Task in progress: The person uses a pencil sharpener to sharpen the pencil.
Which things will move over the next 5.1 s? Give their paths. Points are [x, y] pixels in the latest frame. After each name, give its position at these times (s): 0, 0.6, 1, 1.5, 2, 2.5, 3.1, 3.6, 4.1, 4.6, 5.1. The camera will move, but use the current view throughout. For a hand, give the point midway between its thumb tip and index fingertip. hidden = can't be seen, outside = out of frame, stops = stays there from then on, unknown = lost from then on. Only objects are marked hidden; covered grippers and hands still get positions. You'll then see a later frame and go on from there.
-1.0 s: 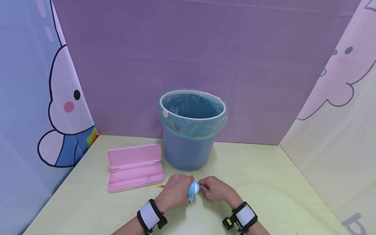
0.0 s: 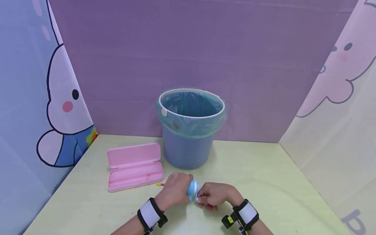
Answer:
right hand: [198, 200] [199, 200] [199, 201] [199, 201] [200, 200] [200, 198] [201, 196] [201, 195] [201, 192] [201, 187] [201, 184]

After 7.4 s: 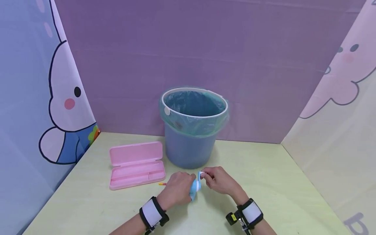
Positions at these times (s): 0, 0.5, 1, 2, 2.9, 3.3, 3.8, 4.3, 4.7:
right hand: [199, 174] [199, 176] [199, 178] [199, 187] [199, 193] [200, 195] [201, 199] [202, 199] [203, 193]

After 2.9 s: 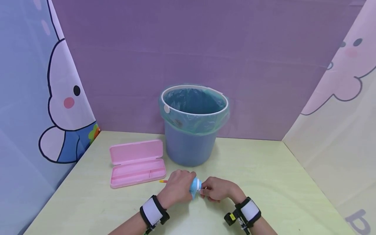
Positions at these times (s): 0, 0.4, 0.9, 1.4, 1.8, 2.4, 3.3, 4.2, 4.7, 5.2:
right hand: [200, 191] [200, 193] [202, 197] [203, 197] [204, 191] [204, 187] [204, 183] [202, 177] [201, 175] [201, 173]

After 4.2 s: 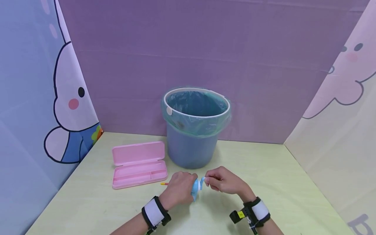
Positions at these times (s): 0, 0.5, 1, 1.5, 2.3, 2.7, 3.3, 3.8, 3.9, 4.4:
right hand: [204, 179] [203, 177] [202, 175] [202, 174] [202, 175] [202, 175] [201, 178] [201, 183] [201, 184] [202, 190]

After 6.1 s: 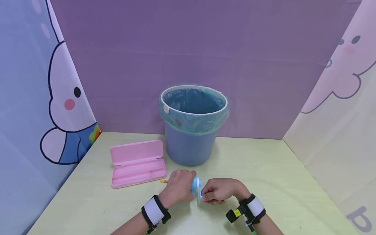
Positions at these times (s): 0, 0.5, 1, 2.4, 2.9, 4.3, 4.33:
right hand: [204, 196] [205, 192] [205, 188] [202, 177] [202, 174] stops

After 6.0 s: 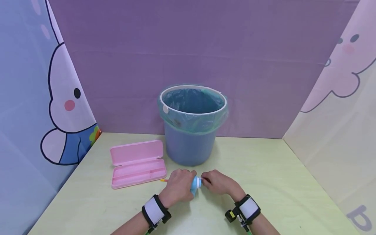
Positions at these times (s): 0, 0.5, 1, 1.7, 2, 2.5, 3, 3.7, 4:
right hand: [200, 179] [200, 182] [201, 188] [202, 194] [203, 195] [204, 195] [204, 191] [204, 183] [204, 181]

